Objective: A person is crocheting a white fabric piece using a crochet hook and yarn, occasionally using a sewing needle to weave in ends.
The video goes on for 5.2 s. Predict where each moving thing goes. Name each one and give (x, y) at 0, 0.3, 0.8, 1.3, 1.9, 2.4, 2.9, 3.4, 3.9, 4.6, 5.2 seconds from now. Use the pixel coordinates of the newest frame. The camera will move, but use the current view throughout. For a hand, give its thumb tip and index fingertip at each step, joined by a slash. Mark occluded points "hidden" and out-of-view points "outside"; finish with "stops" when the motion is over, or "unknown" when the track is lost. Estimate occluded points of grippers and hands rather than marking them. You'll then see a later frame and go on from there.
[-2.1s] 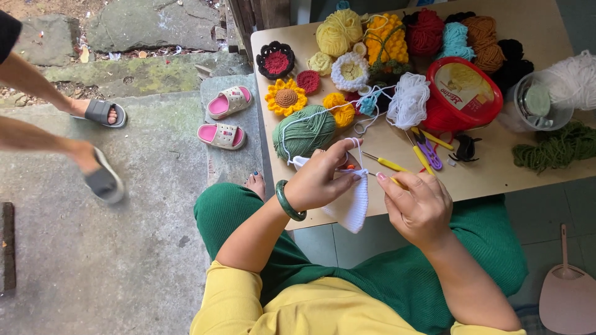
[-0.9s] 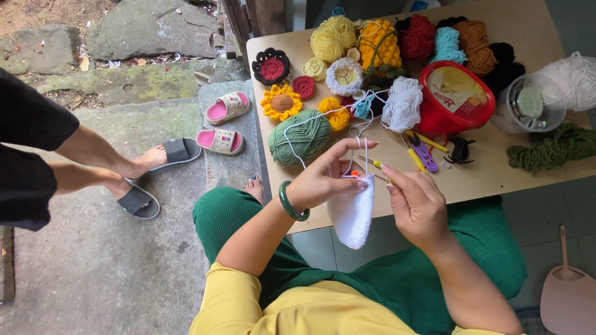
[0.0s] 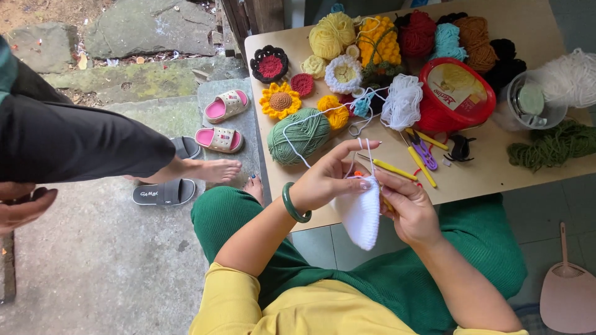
white crocheted fabric piece: (359, 212) (365, 214) (352, 221) (337, 221) (332, 219) (328, 219) (349, 222) (352, 222) (354, 221) (362, 213) (369, 203)
yellow-handled crochet hook: (386, 202) (390, 208) (385, 187) (384, 191) (382, 193) (383, 198) (381, 195) (374, 197) (373, 194) (389, 194) (385, 188)
left hand: (368, 184)/(374, 140) (370, 184)/(373, 138) (364, 192)/(373, 138) (357, 195)/(376, 153) (351, 196)/(374, 160) (349, 197)/(371, 166) (354, 198)/(370, 164) (356, 204)/(366, 171) (356, 203)/(366, 169) (357, 197)/(363, 167) (362, 189)/(364, 159)
right hand: (383, 190)/(378, 171) (389, 190)/(386, 169) (386, 191)/(386, 182) (390, 195)/(388, 191) (389, 197)/(386, 193) (393, 197)/(384, 193) (383, 195)/(368, 187) (389, 202)/(371, 196) (386, 199)/(367, 193) (388, 200)/(371, 194) (385, 194)/(370, 184)

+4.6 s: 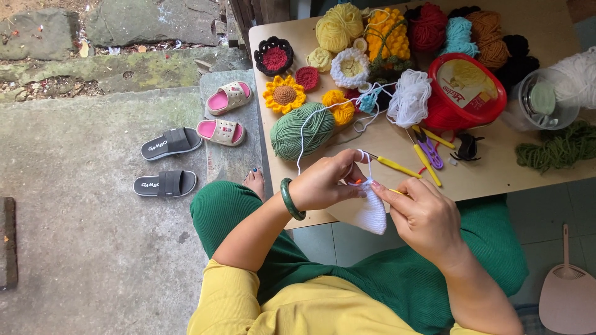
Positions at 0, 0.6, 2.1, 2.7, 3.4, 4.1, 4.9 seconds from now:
white crocheted fabric piece: (367, 210) (374, 200) (375, 200) (374, 200) (373, 203) (362, 192) (362, 175)
yellow-handled crochet hook: (395, 192) (391, 186) (388, 185) (386, 183) (383, 188) (386, 179) (388, 176)
left hand: (362, 194)/(369, 164) (367, 185)/(370, 155) (367, 188)/(372, 155) (366, 186)/(370, 155) (378, 177)/(387, 153) (361, 172)/(354, 173) (351, 172)/(362, 171)
right hand: (394, 197)/(377, 191) (391, 191)/(376, 181) (390, 192)/(376, 182) (385, 190)/(372, 183) (376, 186)/(365, 165) (386, 181)/(371, 163) (393, 179)/(376, 162)

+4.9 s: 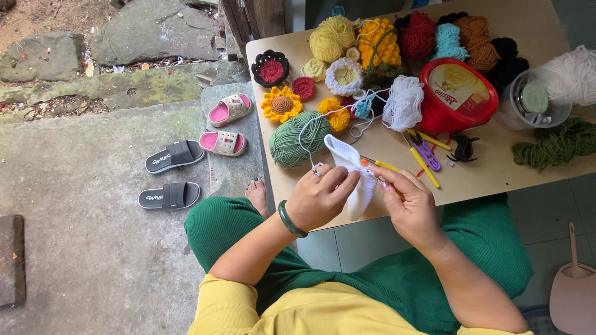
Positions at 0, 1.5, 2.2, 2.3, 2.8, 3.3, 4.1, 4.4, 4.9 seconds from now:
white crocheted fabric piece: (358, 181) (367, 200) (349, 210) (352, 208) (358, 202) (362, 195) (357, 218) (353, 220) (345, 221)
yellow-handled crochet hook: (383, 181) (379, 185) (378, 191) (378, 193) (380, 179) (387, 198) (380, 187) (382, 187) (383, 196)
left hand: (346, 178)/(357, 177) (361, 185)/(363, 170) (356, 192)/(358, 180) (357, 193)/(362, 182) (364, 185)/(369, 167) (374, 180)/(382, 161) (367, 199)/(374, 164) (362, 200)/(373, 168) (360, 203)/(374, 176)
right hand: (388, 183)/(371, 167) (380, 189)/(375, 177) (385, 196)/(377, 195) (384, 197)/(372, 191) (384, 189)/(368, 177) (387, 184)/(379, 169) (384, 191)/(378, 182) (388, 192)/(382, 185) (388, 197)/(378, 191)

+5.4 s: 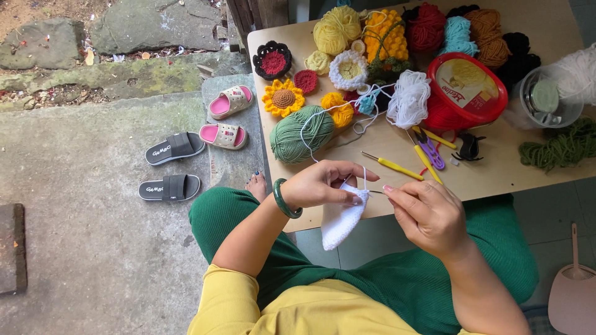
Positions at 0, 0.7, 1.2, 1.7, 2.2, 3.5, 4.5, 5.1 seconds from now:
white crocheted fabric piece: (342, 218) (356, 214) (372, 200) (370, 200) (335, 161) (359, 193) (329, 157) (331, 155)
yellow-handled crochet hook: (384, 194) (380, 191) (394, 189) (393, 189) (396, 189) (401, 191) (383, 184) (380, 181)
left hand: (359, 202)/(374, 181) (368, 198)/(372, 176) (372, 188)/(374, 168) (371, 190)/(374, 169) (367, 184)/(376, 181) (360, 186)/(366, 172) (364, 181)/(368, 174) (365, 181)/(368, 174)
right hand: (393, 196)/(388, 193) (381, 194)/(366, 183) (399, 190)/(386, 177) (397, 193)/(386, 182) (399, 196)/(389, 191) (397, 194)/(378, 187) (388, 191)/(373, 177) (385, 191)/(372, 179)

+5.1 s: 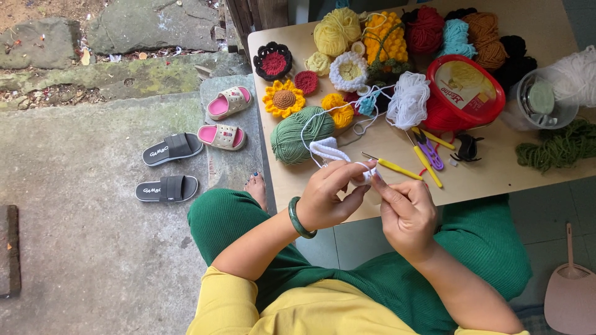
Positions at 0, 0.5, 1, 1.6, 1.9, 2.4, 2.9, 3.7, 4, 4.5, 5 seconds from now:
white crocheted fabric piece: (333, 155) (337, 154) (374, 204) (341, 161) (327, 169) (333, 164) (338, 210) (343, 222) (337, 208) (354, 183) (357, 170)
yellow-handled crochet hook: (382, 181) (383, 183) (387, 187) (395, 195) (382, 196) (380, 178) (402, 182) (403, 172) (400, 174) (377, 176) (377, 170)
left hand: (367, 182)/(371, 174) (367, 185)/(372, 177) (369, 187)/(374, 152) (368, 187)/(378, 170) (354, 190)/(367, 183) (315, 191)/(327, 185) (309, 198)/(333, 195) (373, 202)/(378, 175) (361, 185)/(368, 176) (346, 185)/(357, 178) (350, 168)/(348, 165)
right hand: (387, 191)/(374, 179) (388, 190)/(378, 173) (391, 190)/(379, 175) (376, 194)/(385, 190) (374, 188)/(373, 189) (379, 171)/(375, 174) (382, 186)/(380, 184) (382, 186)/(385, 184) (379, 180)/(377, 177) (367, 176)/(361, 177) (365, 172)/(359, 170)

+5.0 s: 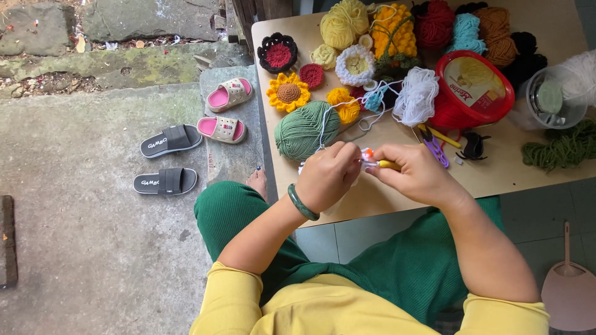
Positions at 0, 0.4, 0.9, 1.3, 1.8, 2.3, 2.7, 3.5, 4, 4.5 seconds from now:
white crocheted fabric piece: (365, 164) (365, 153) (374, 158) (359, 194) (361, 168) (361, 168) (362, 157) (356, 198) (358, 162) (352, 196)
yellow-handled crochet hook: (386, 165) (398, 151) (399, 155) (394, 159) (385, 167) (386, 165) (386, 165) (386, 164) (377, 167) (377, 166)
left hand: (357, 162)/(356, 159) (349, 164)/(360, 160) (362, 172)/(375, 164) (367, 179)/(370, 169) (351, 177)/(356, 175) (351, 177)/(356, 176) (354, 169)/(357, 169) (360, 184)/(361, 178) (350, 175)/(354, 173) (354, 180)/(356, 174)
right hand: (373, 166)/(367, 164) (387, 157)/(380, 155) (386, 157)/(378, 154) (389, 164)/(377, 152) (383, 171)/(376, 165) (386, 171)/(377, 165) (386, 171)/(377, 166) (388, 170)/(379, 164) (388, 172)/(376, 169) (392, 172)/(375, 168)

